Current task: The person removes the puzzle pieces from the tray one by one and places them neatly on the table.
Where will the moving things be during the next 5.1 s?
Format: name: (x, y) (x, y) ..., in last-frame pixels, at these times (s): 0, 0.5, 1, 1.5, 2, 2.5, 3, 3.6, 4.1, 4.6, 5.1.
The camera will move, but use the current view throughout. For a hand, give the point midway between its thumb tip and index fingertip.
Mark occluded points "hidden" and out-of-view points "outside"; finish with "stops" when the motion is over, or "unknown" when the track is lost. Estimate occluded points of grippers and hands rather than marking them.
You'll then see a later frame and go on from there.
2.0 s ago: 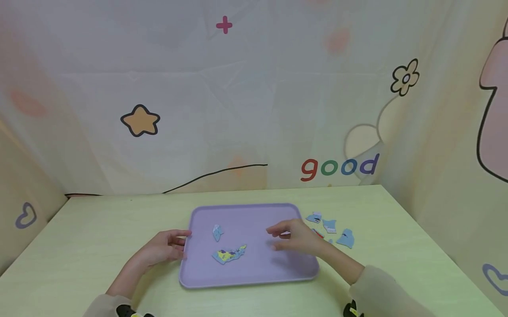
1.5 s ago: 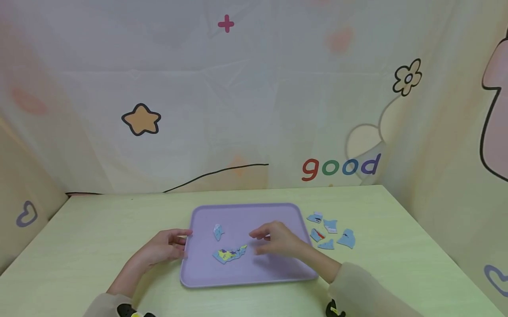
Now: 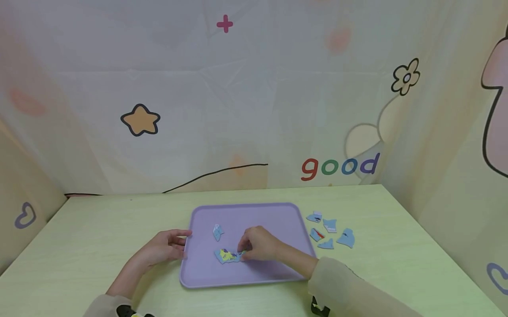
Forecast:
long blue and yellow puzzle piece: (229, 256) (233, 255) (253, 245) (281, 229) (305, 221) (326, 210) (335, 208) (337, 212) stops
right hand: (244, 249) (247, 247) (267, 239) (293, 226) (314, 219) (333, 210) (340, 209) (343, 210) (340, 208) (323, 211) (293, 214)

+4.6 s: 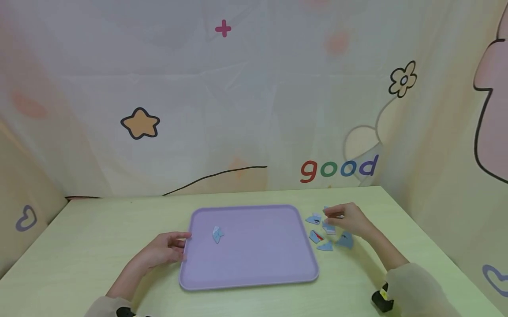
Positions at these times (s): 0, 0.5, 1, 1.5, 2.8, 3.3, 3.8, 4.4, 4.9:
right hand: (322, 213) (292, 216) (260, 220) (233, 228) (223, 234) (224, 238) (223, 233) (225, 231) (233, 234)

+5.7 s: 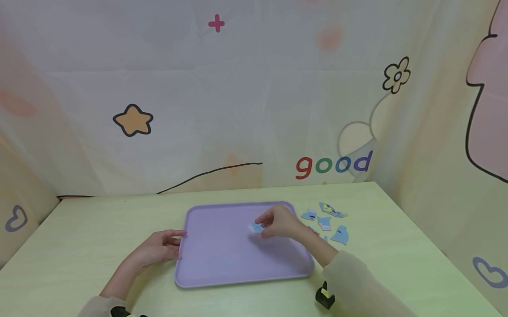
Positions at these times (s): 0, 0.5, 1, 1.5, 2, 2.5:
small light blue puzzle piece: (256, 228) (281, 228) (311, 232) (322, 245) (323, 255) (324, 256)
right hand: (261, 226) (284, 225) (310, 229) (321, 242) (322, 250) (323, 253)

